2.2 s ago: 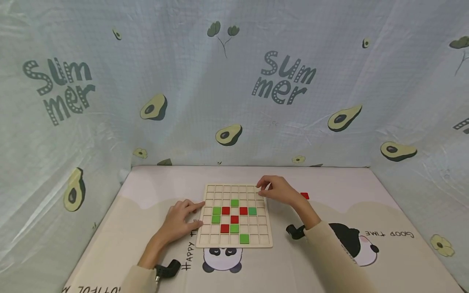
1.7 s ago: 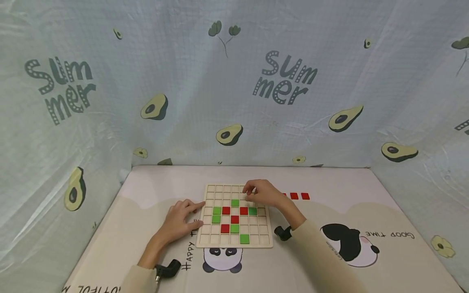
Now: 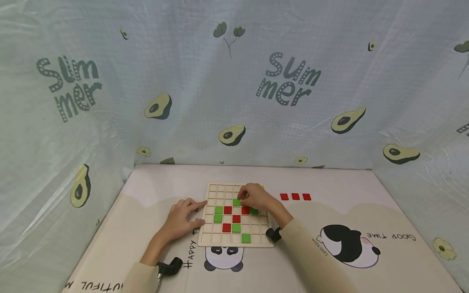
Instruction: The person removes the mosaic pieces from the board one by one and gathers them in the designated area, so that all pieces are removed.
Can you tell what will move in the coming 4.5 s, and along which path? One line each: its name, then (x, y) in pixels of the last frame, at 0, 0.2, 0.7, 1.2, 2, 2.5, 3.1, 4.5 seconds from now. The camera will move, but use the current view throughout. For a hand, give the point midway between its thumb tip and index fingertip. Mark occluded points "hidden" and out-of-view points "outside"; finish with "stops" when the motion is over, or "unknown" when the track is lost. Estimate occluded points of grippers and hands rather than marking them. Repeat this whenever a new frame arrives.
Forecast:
green square mosaic tile: (237, 203) (237, 203) (236, 202) (237, 202) (240, 200) (250, 199) (261, 198) (298, 193)
right hand: (236, 201) (237, 202) (235, 201) (234, 200) (238, 198) (247, 197) (259, 195) (297, 192)

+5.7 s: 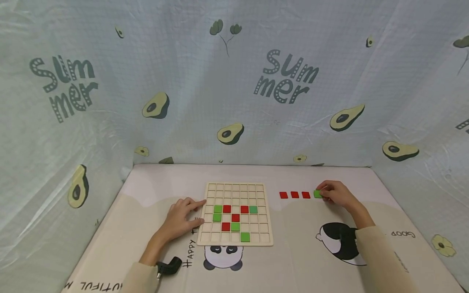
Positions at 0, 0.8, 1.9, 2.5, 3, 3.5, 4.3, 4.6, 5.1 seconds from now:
right hand: (315, 191) (314, 196) (315, 194) (301, 192) (267, 196) (235, 197) (214, 206) stops

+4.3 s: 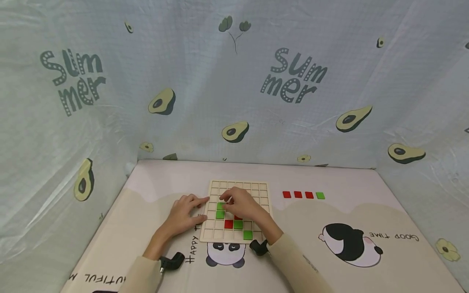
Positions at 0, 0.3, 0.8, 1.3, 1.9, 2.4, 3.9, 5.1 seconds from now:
green square mosaic tile: (221, 206) (221, 206) (220, 207) (220, 207) (220, 207) (223, 207) (278, 205) (291, 206)
right hand: (218, 204) (217, 206) (217, 205) (218, 205) (218, 204) (220, 203) (277, 203) (288, 206)

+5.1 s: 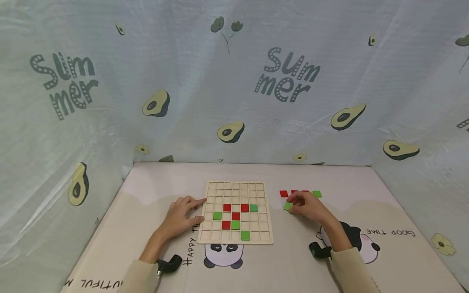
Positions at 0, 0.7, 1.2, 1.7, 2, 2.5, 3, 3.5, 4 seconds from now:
right hand: (285, 207) (286, 207) (285, 207) (285, 207) (284, 207) (284, 206) (281, 202) (272, 204) (256, 205)

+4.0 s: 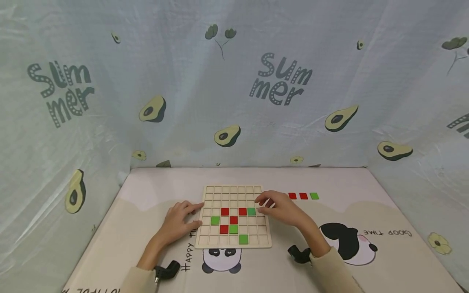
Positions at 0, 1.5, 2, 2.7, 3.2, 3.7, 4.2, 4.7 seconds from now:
red square mosaic tile: (225, 212) (225, 212) (225, 211) (225, 211) (227, 209) (240, 208) (259, 209) (279, 209)
right hand: (253, 207) (221, 212) (221, 211) (221, 209) (224, 206) (237, 204) (256, 207) (277, 207)

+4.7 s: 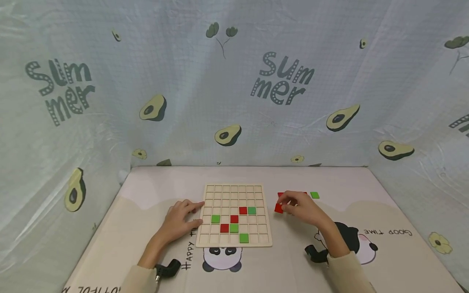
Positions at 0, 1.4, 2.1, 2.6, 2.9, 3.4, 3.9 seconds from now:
red square mosaic tile: (279, 208) (298, 207) stops
right hand: (277, 207) (295, 206) stops

